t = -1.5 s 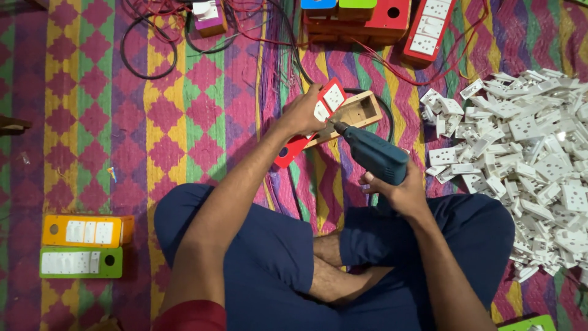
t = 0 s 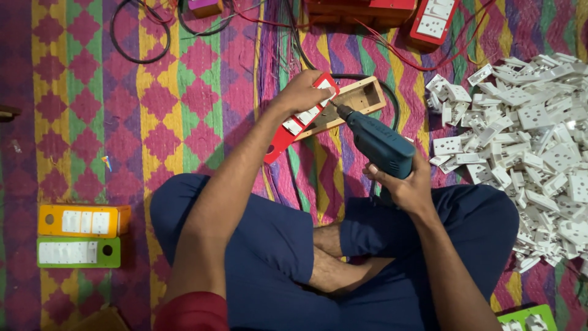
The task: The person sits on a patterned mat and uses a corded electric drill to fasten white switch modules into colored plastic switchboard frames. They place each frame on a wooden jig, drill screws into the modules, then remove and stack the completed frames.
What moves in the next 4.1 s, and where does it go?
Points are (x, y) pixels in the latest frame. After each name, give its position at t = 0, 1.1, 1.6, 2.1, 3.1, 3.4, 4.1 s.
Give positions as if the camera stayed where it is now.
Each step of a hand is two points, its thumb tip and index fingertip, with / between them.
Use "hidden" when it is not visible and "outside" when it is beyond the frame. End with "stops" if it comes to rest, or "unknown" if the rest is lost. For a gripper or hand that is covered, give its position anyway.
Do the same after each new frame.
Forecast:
teal corded electric drill: (379, 145) (379, 146) (382, 147) (377, 151) (396, 143) (397, 143) (400, 146)
red switchboard faceplate with white modules: (301, 120) (301, 126) (297, 133) (295, 139) (316, 125) stops
left hand: (330, 93)/(330, 92) (340, 85)/(331, 80) (343, 85)/(330, 91) (342, 76)/(327, 99) (342, 106)/(338, 84) stops
right hand: (372, 168)/(383, 145) (370, 168)/(385, 141) (372, 169)/(386, 145) (367, 175)/(382, 144) (389, 163)/(396, 146) stops

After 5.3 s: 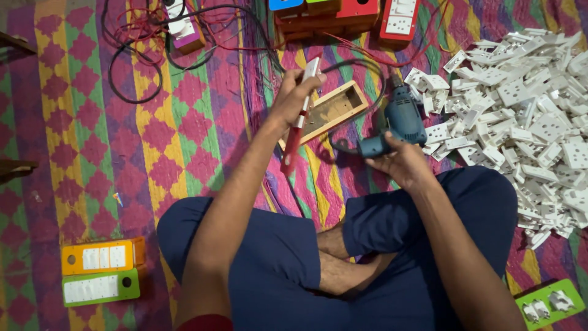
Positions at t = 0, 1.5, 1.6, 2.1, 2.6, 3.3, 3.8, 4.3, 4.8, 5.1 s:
red switchboard faceplate with white modules: (301, 116) (350, 147) (351, 147) (366, 142) (372, 137) (399, 125) (406, 129) (415, 127) (366, 122) (324, 107)
left hand: (319, 80)/(306, 80) (348, 89)/(376, 124) (349, 88)/(375, 110) (365, 112)/(361, 86) (370, 109)/(366, 85) (398, 138)/(399, 100) (409, 153)/(406, 111) (410, 152)/(406, 128) (391, 124)/(357, 103) (356, 115)/(326, 83)
right hand: (389, 131)/(383, 134) (358, 148)/(365, 132) (355, 152)/(365, 131) (378, 135)/(376, 115) (389, 127)/(382, 114) (420, 116)/(415, 101) (429, 116)/(422, 103) (437, 118)/(430, 109) (404, 129)/(375, 120) (410, 121)/(387, 120)

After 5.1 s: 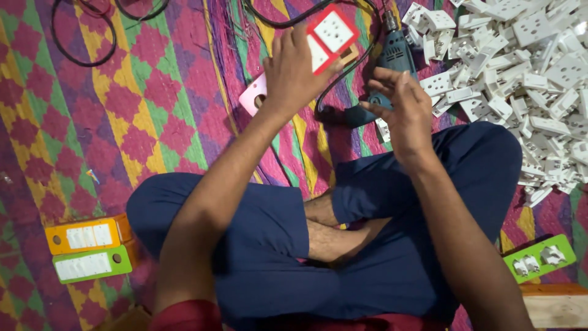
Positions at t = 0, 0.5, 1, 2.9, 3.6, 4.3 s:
red switchboard faceplate with white modules: (303, 60) (303, 69) (301, 70) (87, 205) (69, 219) (72, 219)
open wooden switchboard box: (317, 74) (308, 80) (304, 81) (85, 212) hidden hidden
left hand: (342, 69)/(304, 28) (341, 86)/(315, 36) (345, 75)/(315, 29) (80, 183)/(60, 185) (101, 199)/(82, 198) (83, 97)/(71, 91)
right hand: (405, 74)/(378, 73) (402, 75)/(368, 84) (382, 84)/(355, 95) (364, 112)/(362, 117) (372, 100)/(368, 105) (386, 85)/(408, 67)

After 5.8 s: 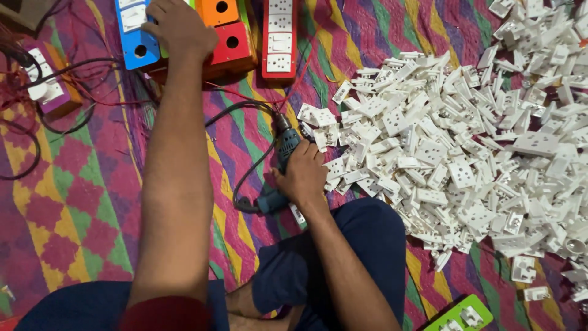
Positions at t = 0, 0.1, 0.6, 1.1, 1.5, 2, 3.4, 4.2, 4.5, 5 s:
teal corded electric drill: (288, 152) (289, 152) (286, 153) (300, 155) (298, 153) (303, 156) (383, 157) (317, 157) (320, 162) (298, 172)
green switchboard faceplate with white modules: (175, 23) (183, 12) (177, 131) (166, 183) (161, 185) (161, 185) (173, 176) (191, 173) (213, 164) (191, 168)
wooden switchboard box with orange sides: hidden hidden (180, 144) (159, 199) hidden hidden (163, 204) (110, 241) stops
left hand: (210, 24)/outside (209, 26)/outside (188, 157)/(141, 117) (175, 207)/(152, 170) (228, 228)/(210, 184) (270, 218)/(262, 201) (180, 192)/(157, 170) (172, 159)/(172, 163) (173, 155)/(167, 156) (178, 170)/(162, 158)
right hand: (273, 172)/(304, 145) (273, 171)/(303, 143) (264, 177)/(304, 137) (260, 194)/(310, 185) (265, 190)/(299, 193) (278, 173)/(272, 173) (376, 152)/(371, 147) (267, 194)/(266, 171) (270, 195)/(270, 172) (244, 213)/(240, 193)

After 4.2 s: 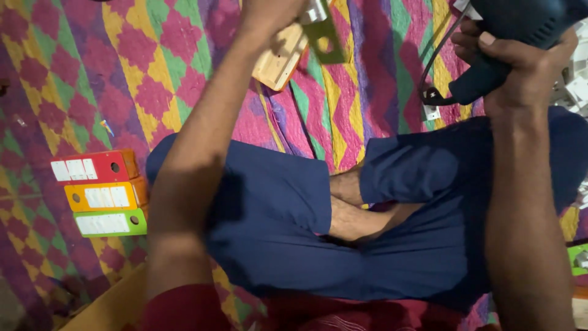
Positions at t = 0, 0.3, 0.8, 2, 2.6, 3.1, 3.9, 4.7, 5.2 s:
teal corded electric drill: (519, 23) (527, 33) (518, 32) (461, 41) (464, 38) (462, 53) (459, 71) (410, 84) (410, 89)
green switchboard faceplate with white modules: (320, 23) (363, 10) (343, 6) outside outside outside (355, 4) outside outside
left hand: outside/(300, 3) outside (332, 1)/outside outside outside outside (341, 19)/outside outside outside
right hand: (484, 47)/(491, 12) (486, 51)/(498, 13) (491, 53)/(477, 27) (444, 84)/(438, 56) (445, 85)/(442, 44) (436, 103)/(473, 34) (427, 113)/(444, 64) (400, 130)/(423, 59) (398, 134)/(419, 61)

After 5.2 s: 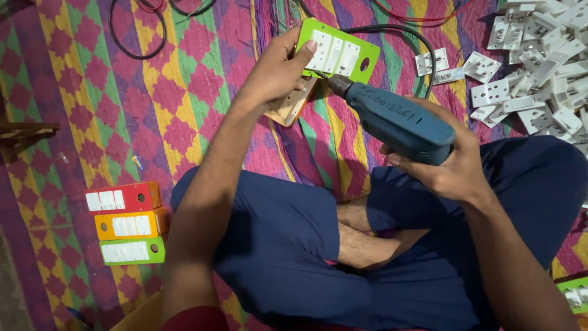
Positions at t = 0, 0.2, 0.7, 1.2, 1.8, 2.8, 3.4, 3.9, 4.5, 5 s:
teal corded electric drill: (398, 123) (398, 121) (396, 121) (400, 121) (398, 126) (387, 130) (395, 130) (399, 129) (433, 107) (428, 106)
green switchboard faceplate with white modules: (337, 53) (338, 53) (340, 53) (339, 54) (342, 53) (344, 55) (343, 58) (344, 64) (342, 69) (342, 70)
left hand: (316, 44)/(322, 31) (316, 44)/(322, 31) (317, 47)/(325, 38) (320, 47)/(325, 41) (325, 43)/(328, 45) (325, 45)/(329, 43) (325, 48)/(329, 48) (331, 46)/(332, 55) (331, 39)/(345, 45) (333, 45)/(346, 48)
right hand: (391, 161)/(403, 101) (390, 160)/(404, 99) (391, 161)/(407, 102) (394, 161)/(409, 102) (393, 168)/(414, 106) (380, 172)/(403, 111) (390, 168)/(411, 110) (396, 167)/(415, 112) (419, 145)/(442, 101) (411, 144)/(431, 101)

